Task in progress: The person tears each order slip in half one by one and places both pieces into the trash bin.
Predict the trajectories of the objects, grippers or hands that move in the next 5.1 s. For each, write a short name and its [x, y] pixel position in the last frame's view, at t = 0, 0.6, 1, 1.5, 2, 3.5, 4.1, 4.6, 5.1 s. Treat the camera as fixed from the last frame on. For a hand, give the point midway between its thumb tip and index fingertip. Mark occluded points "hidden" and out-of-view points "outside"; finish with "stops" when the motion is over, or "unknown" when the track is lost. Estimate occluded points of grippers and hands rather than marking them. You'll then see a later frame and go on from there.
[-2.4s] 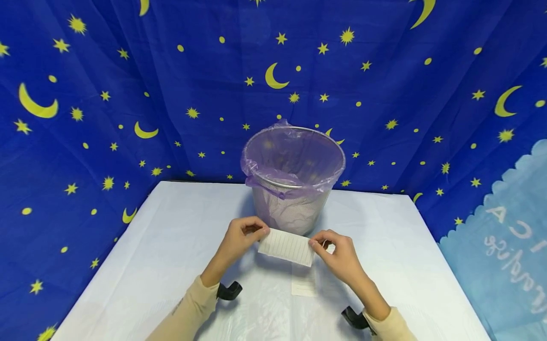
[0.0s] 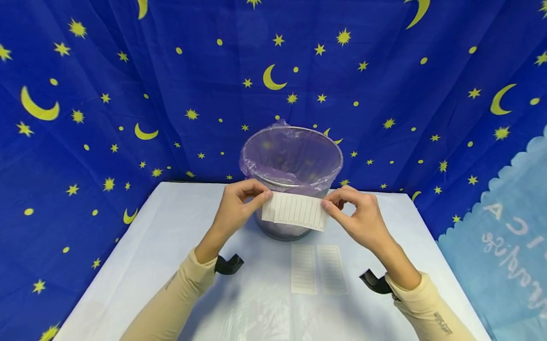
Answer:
white lined order slip: [294, 210] [295, 195] [294, 183] [298, 174] [301, 164] [304, 147] [302, 142] [301, 136] [301, 131]
left hand: [268, 195] [270, 181] [268, 170] [271, 159] [273, 149] [282, 128] [297, 123] [299, 116] [299, 112]
right hand: [322, 206] [322, 191] [322, 180] [326, 167] [322, 153] [310, 128] [306, 123] [303, 116] [304, 112]

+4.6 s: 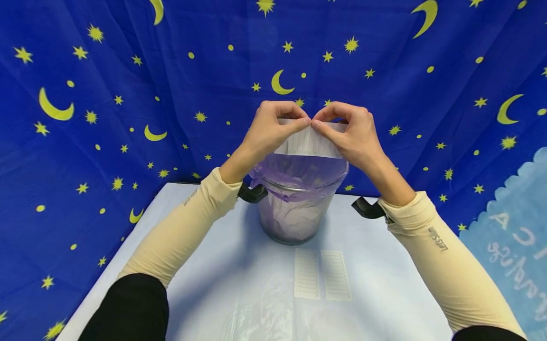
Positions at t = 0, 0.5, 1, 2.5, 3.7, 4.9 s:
left hand: [307, 121] [307, 117] [309, 117] [302, 128] [289, 126] [257, 133]
right hand: [312, 121] [313, 117] [316, 116] [325, 108] [320, 123] [349, 143]

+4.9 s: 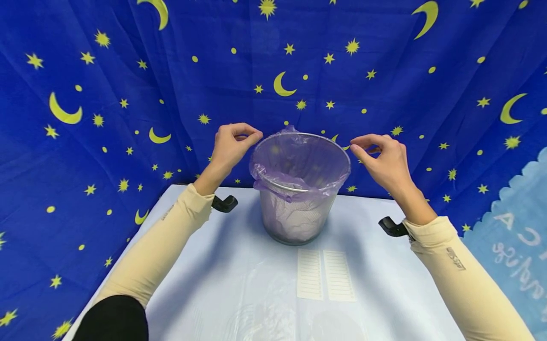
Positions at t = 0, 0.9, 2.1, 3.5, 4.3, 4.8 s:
left hand: [259, 134] [240, 145] [244, 176] [248, 202] [257, 221] [261, 229]
right hand: [351, 143] [358, 160] [354, 191] [344, 217] [339, 229] [337, 234]

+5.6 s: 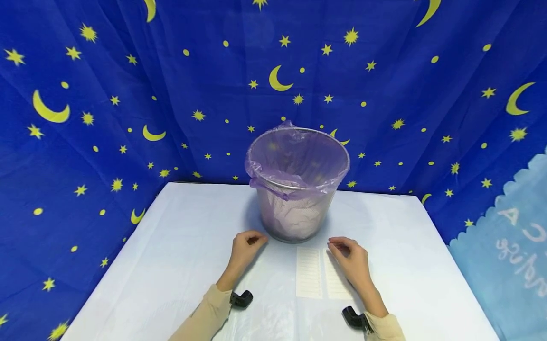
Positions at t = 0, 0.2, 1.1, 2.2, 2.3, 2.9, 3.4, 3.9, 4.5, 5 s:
white lined order slip: [309, 272] [309, 272] [309, 272] [297, 263] [296, 261] [298, 260] [293, 262] [296, 271] [293, 267] [292, 260]
left hand: [265, 240] [269, 244] [284, 255] [288, 261] [287, 259] [286, 258] [284, 254] [290, 260] [287, 254] [285, 245]
right hand: [328, 243] [320, 246] [310, 255] [306, 254] [305, 255] [307, 252] [301, 255] [298, 262] [296, 257] [297, 249]

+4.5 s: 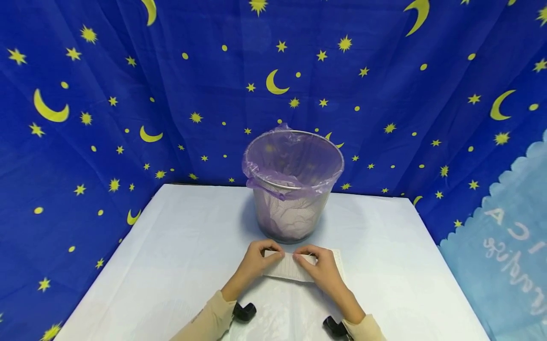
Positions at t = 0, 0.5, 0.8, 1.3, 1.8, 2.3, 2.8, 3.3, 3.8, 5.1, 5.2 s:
white lined order slip: [289, 266] [288, 260] [287, 254] [287, 245] [288, 240] [290, 236] [292, 228] [295, 222] [296, 216] [299, 183] [300, 182]
left hand: [283, 253] [281, 245] [280, 240] [278, 231] [280, 224] [282, 219] [284, 212] [286, 206] [287, 199] [293, 168] [293, 165]
right hand: [292, 256] [292, 249] [291, 243] [292, 236] [293, 228] [295, 224] [297, 215] [300, 209] [301, 203] [305, 169] [305, 168]

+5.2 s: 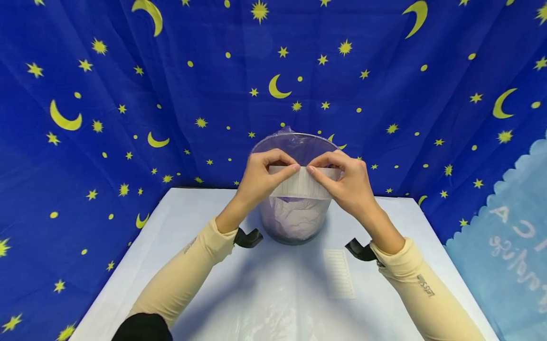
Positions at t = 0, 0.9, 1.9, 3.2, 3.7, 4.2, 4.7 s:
white lined order slip: [303, 183] [303, 167] [304, 149] [305, 147] [303, 148] [303, 143] [316, 141]
left hand: [296, 167] [298, 151] [302, 131] [304, 130] [299, 135] [295, 139] [288, 136]
right hand: [307, 169] [307, 151] [307, 131] [308, 130] [306, 131] [309, 123] [323, 112]

